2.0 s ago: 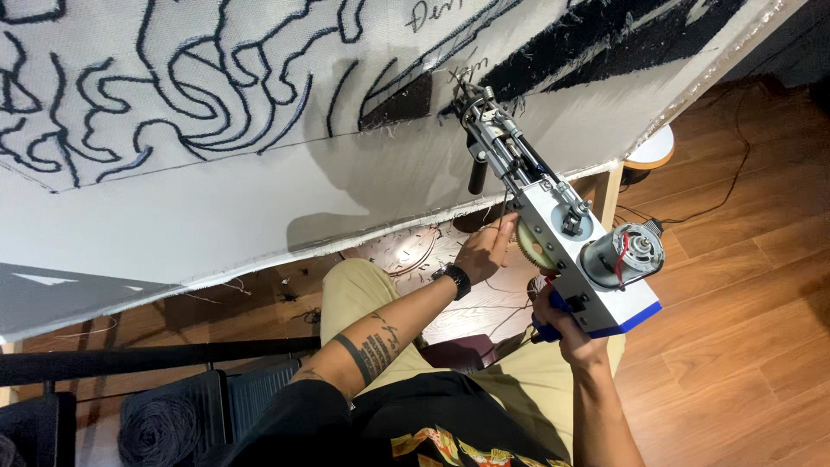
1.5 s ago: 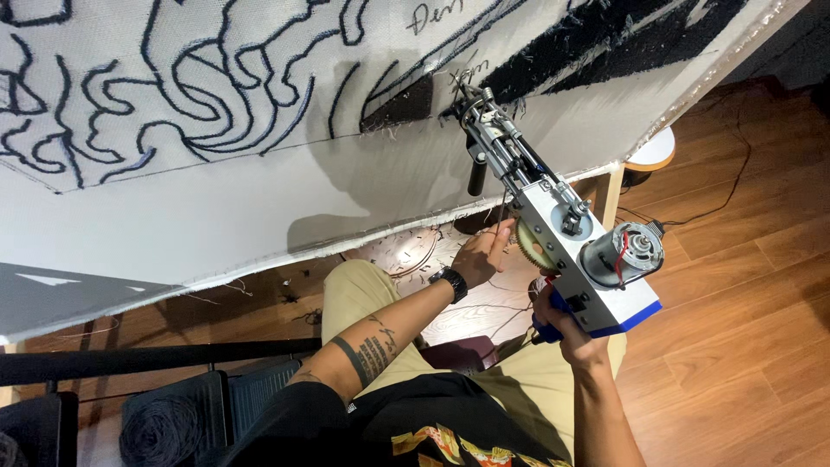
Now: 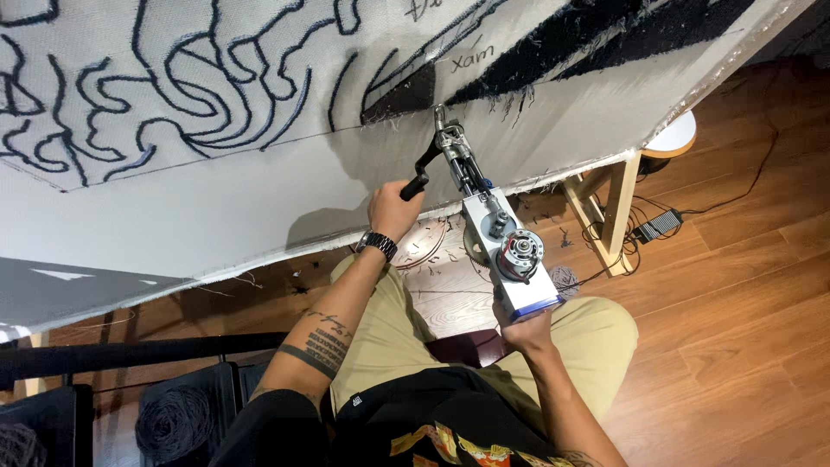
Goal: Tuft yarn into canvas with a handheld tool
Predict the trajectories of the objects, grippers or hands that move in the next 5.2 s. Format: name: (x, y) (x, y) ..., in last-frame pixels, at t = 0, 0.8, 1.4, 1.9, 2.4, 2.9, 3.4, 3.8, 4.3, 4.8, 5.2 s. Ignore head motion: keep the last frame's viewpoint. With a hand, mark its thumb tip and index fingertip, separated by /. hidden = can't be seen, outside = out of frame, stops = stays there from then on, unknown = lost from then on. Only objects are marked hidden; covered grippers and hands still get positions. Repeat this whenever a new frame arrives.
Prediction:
silver and blue tufting gun: (493, 223) (489, 220) (472, 185) (465, 191) (465, 184) (467, 171) (470, 164) (473, 154) (487, 169) (547, 212) (550, 217)
left hand: (418, 193)/(413, 208) (414, 191)/(409, 206) (384, 152)/(377, 157) (377, 142)/(370, 151) (370, 135)/(367, 149) (369, 125)/(366, 138) (370, 111)/(364, 128) (366, 115)/(366, 120) (394, 141)/(385, 138) (429, 96)/(433, 109) (449, 76)/(448, 72)
right hand: (490, 304)/(495, 299) (490, 301)/(495, 290) (463, 261)/(472, 254) (458, 258)/(466, 248) (460, 255)/(463, 248) (457, 248)/(462, 244) (460, 245)/(467, 246) (461, 239)/(467, 229) (475, 248)/(483, 245) (529, 295)/(533, 312) (543, 301)/(543, 302)

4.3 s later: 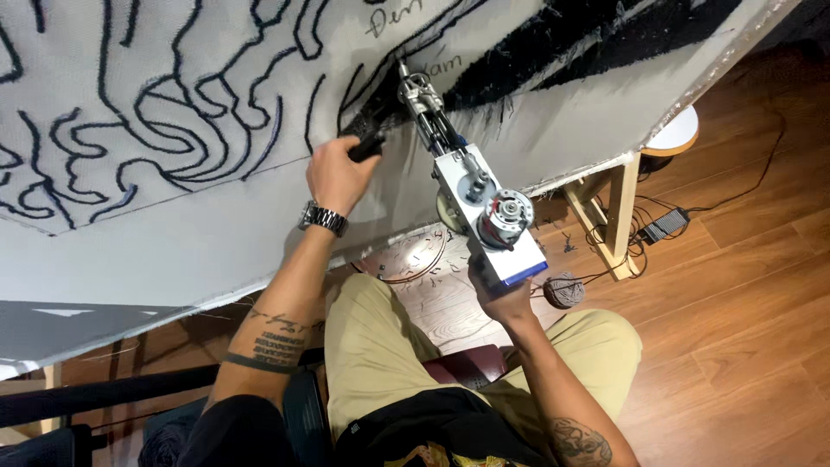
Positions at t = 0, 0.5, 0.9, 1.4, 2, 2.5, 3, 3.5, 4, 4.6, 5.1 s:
silver and blue tufting gun: (472, 184) (534, 225) (537, 230) (550, 234) (556, 236) (555, 233) (549, 233) (490, 240) (486, 240) (484, 236) (479, 229)
left hand: (377, 161)/(368, 159) (407, 116)/(413, 127) (426, 95)/(425, 90) (429, 164)/(437, 174) (512, 210)/(517, 229) (508, 226)/(513, 231) (493, 216)/(447, 196) (411, 218)/(406, 233) (409, 217)/(407, 232) (408, 215)/(404, 229) (402, 204)/(397, 221)
right hand: (465, 264)/(473, 260) (520, 311)/(525, 328) (535, 316)/(535, 318) (534, 321)/(534, 326) (543, 326)/(538, 305) (545, 328)/(538, 286) (539, 329)/(532, 290) (492, 312)/(494, 302) (486, 317)/(492, 302) (482, 311)/(488, 298) (479, 303)/(483, 297)

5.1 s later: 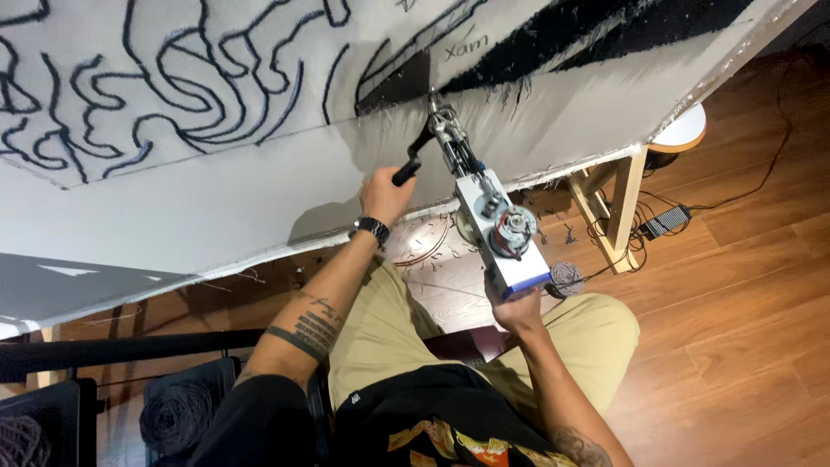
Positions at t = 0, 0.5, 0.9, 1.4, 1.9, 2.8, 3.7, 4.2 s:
silver and blue tufting gun: (486, 206) (473, 181) (474, 172) (469, 163) (471, 151) (474, 127) (550, 179) (567, 199)
left hand: (411, 178)/(405, 194) (410, 138)/(376, 166) (406, 128)/(370, 158) (402, 119)/(366, 149) (403, 104)/(366, 140) (396, 82)/(357, 118) (425, 65)/(442, 75) (467, 77)/(462, 69)
right hand: (483, 281)/(487, 275) (472, 257)/(473, 250) (472, 242)/(476, 240) (465, 241)/(468, 237) (469, 234)/(476, 227) (467, 217)/(479, 209) (542, 266)/(546, 251) (557, 288)/(562, 263)

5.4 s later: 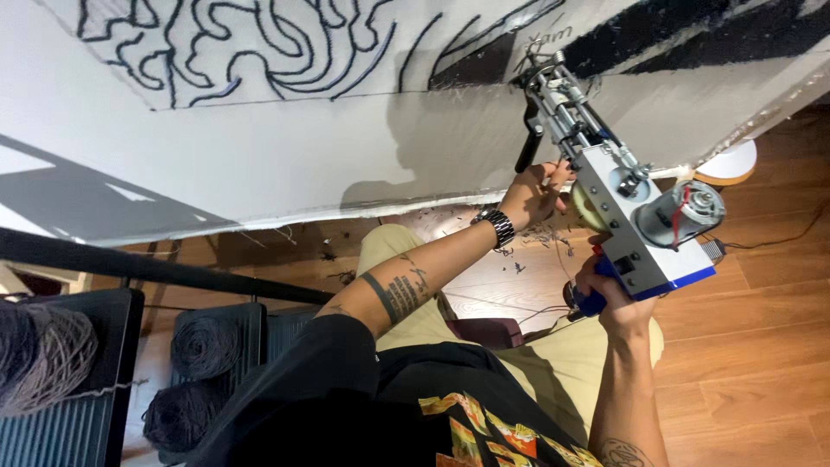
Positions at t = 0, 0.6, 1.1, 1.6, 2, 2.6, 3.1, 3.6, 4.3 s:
silver and blue tufting gun: (613, 188) (611, 185) (557, 163) (533, 152) (542, 172) (561, 188) (558, 219) (554, 213) (559, 224)
gray yarn strand: (565, 175) (557, 200) (478, 204) (482, 192) (481, 198) (503, 213) (490, 231) (502, 235) (514, 247)
left hand: (573, 164)/(573, 170) (539, 163)/(523, 185) (478, 150)/(480, 156) (441, 153)/(438, 180) (449, 160)/(444, 185) (465, 184)/(454, 201) (455, 202)/(449, 221) stops
right hand: (587, 273)/(591, 244) (591, 277)/(593, 246) (580, 242)/(571, 228) (657, 189)/(652, 222) (540, 249)/(546, 225) (557, 251)/(553, 242) (629, 314)/(558, 260) (508, 217)/(490, 227) (544, 244)/(518, 246)

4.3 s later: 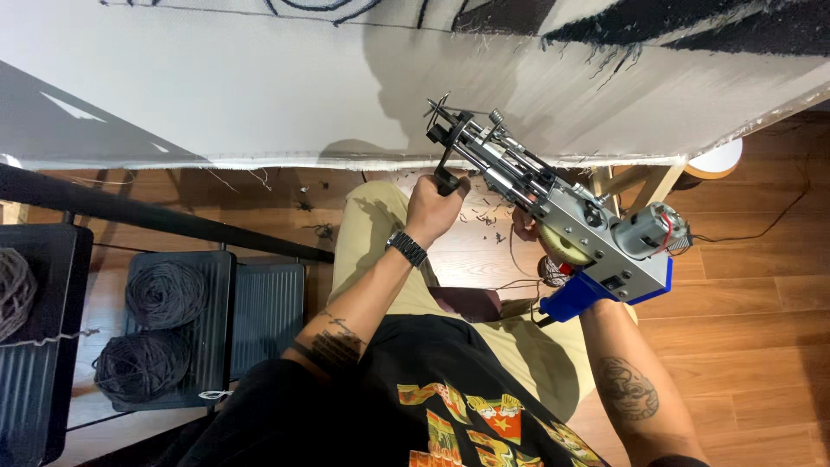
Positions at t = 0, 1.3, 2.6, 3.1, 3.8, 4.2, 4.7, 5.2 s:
silver and blue tufting gun: (575, 223) (582, 226) (567, 207) (563, 201) (560, 195) (554, 183) (546, 150) (548, 140)
left hand: (461, 179)/(454, 205) (488, 175)/(469, 196) (502, 127)/(479, 139) (499, 122)/(476, 138) (498, 121)/(475, 133) (492, 111)/(468, 120) (473, 70)/(465, 77) (475, 59)/(467, 71)
right hand: (543, 234)/(514, 232) (575, 289)/(559, 298) (538, 268)/(541, 266) (533, 268)/(538, 263) (528, 264)/(534, 253) (523, 254)/(532, 245) (526, 214)/(534, 200) (517, 216)/(527, 204)

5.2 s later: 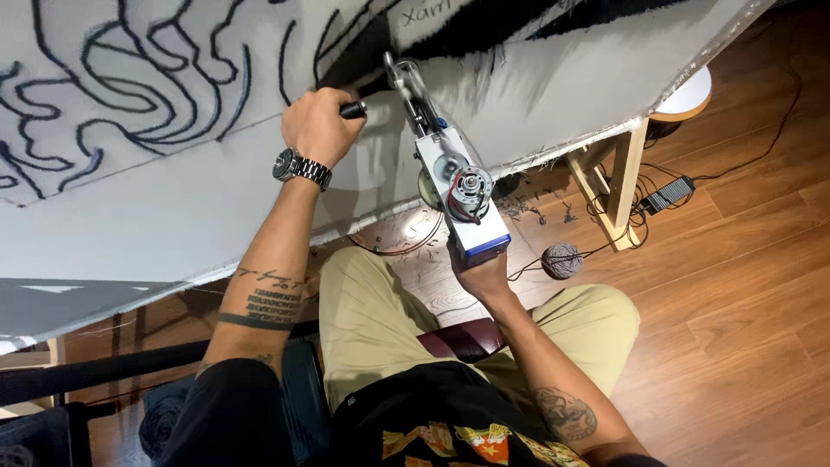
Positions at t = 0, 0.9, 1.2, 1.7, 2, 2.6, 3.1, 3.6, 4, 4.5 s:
silver and blue tufting gun: (447, 162) (445, 143) (445, 134) (461, 166) (512, 199) (542, 213) (540, 207) (546, 212) (546, 208) (544, 206)
left hand: (354, 116)/(348, 130) (340, 97)/(332, 103) (334, 84)/(322, 96) (372, 116)/(361, 124) (400, 108)/(409, 113) (421, 59)/(423, 57) (499, 209)/(475, 184) (498, 202)/(502, 221) (495, 212)/(501, 220) (494, 218)/(502, 216)
right hand: (447, 240)/(453, 226) (451, 229)/(449, 206) (451, 222)/(453, 194) (455, 241)/(467, 235) (503, 275)/(510, 299) (525, 288)/(530, 307) stops

